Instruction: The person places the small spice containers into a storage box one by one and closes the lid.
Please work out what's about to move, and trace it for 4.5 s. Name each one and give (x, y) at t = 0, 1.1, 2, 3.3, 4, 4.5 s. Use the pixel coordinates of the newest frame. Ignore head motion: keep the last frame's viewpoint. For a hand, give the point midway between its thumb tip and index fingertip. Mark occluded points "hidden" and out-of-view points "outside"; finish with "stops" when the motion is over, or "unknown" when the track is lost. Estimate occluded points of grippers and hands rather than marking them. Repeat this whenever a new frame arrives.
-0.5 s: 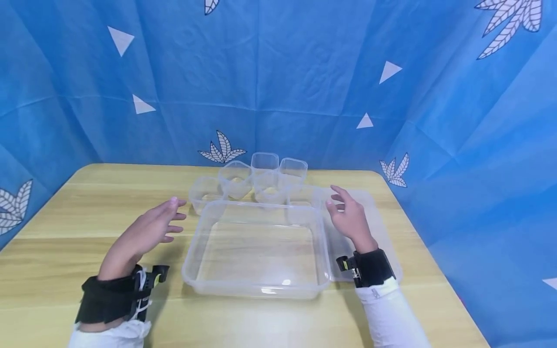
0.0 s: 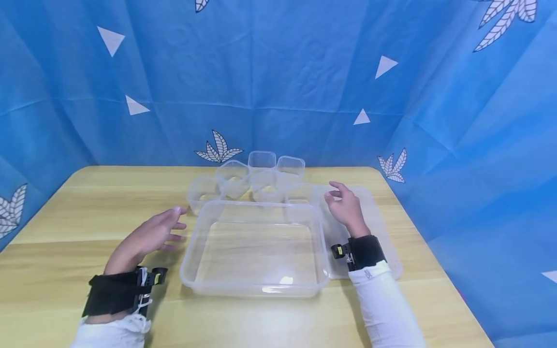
small clear plastic container: (300, 202) (300, 202) (301, 199) (305, 193) (309, 191) (317, 184)
left hand: (177, 210) (189, 226) (191, 225) (195, 230) stops
right hand: (323, 187) (313, 194) (312, 196) (318, 191) (322, 189) (329, 185)

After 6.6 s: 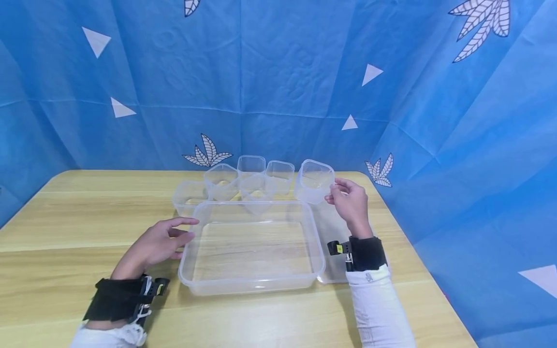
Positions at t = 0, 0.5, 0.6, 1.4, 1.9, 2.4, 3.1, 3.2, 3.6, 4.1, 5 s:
small clear plastic container: (315, 181) (312, 181) (312, 182) (305, 188) (304, 192) (303, 195) (300, 200) (300, 201) (299, 202) (300, 205) (300, 208)
right hand: (327, 183) (326, 182) (325, 183) (319, 186) (318, 187) (319, 190) (316, 195) (315, 196) (315, 197) (316, 198) (311, 205)

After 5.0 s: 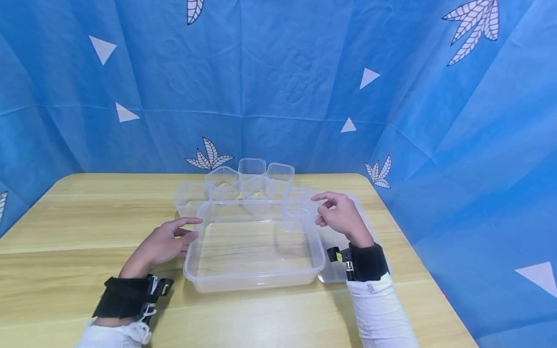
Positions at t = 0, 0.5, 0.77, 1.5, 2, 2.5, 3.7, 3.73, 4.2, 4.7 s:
small clear plastic container: (299, 209) (299, 213) (296, 217) (295, 221) stops
right hand: (310, 205) (309, 212) (307, 215) (307, 219) (304, 221) (300, 223) (297, 231) stops

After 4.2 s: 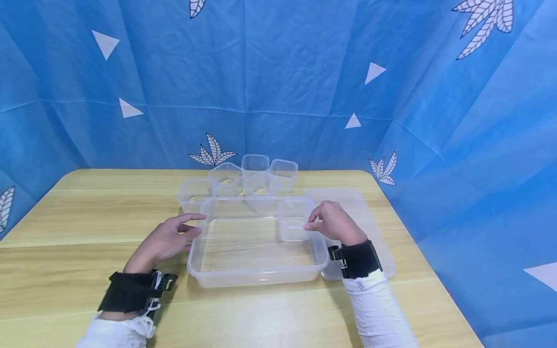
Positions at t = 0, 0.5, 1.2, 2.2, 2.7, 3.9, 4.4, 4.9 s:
left hand: (197, 224) (197, 223) (197, 224) (176, 200) (181, 205) (176, 202) (176, 201) (171, 199)
right hand: (301, 228) (302, 228) (303, 212) stops

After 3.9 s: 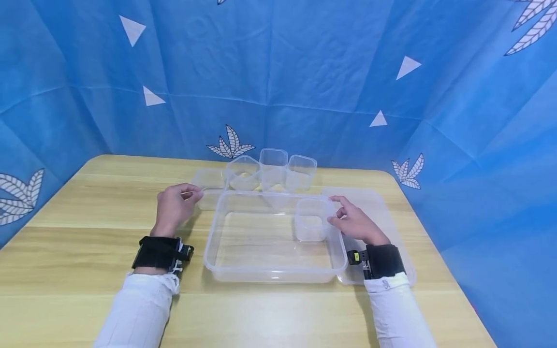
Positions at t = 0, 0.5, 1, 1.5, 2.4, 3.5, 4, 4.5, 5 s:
small clear plastic container: (210, 188) (210, 186) (207, 183) (208, 182) (205, 178) (204, 173) (205, 172) (209, 171) (215, 174)
left hand: (194, 193) (194, 192) (190, 189) (190, 188) (187, 184) (187, 179) (187, 177) (191, 177) (196, 179)

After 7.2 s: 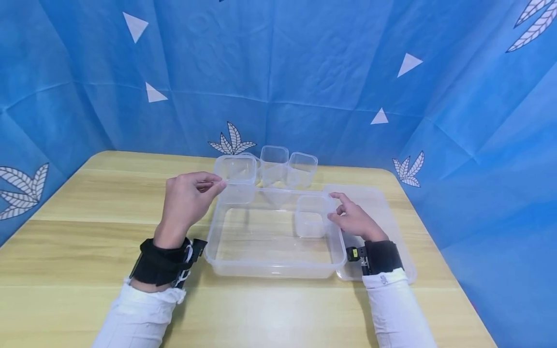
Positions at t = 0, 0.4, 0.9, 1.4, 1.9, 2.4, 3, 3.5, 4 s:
small clear plastic container: (235, 178) (237, 179) (246, 177) (257, 180) (267, 185) (275, 190) (278, 195) (278, 204) (277, 211)
left hand: (216, 181) (218, 182) (227, 181) (240, 184) (250, 189) (259, 194) (264, 198) (265, 203) (266, 210)

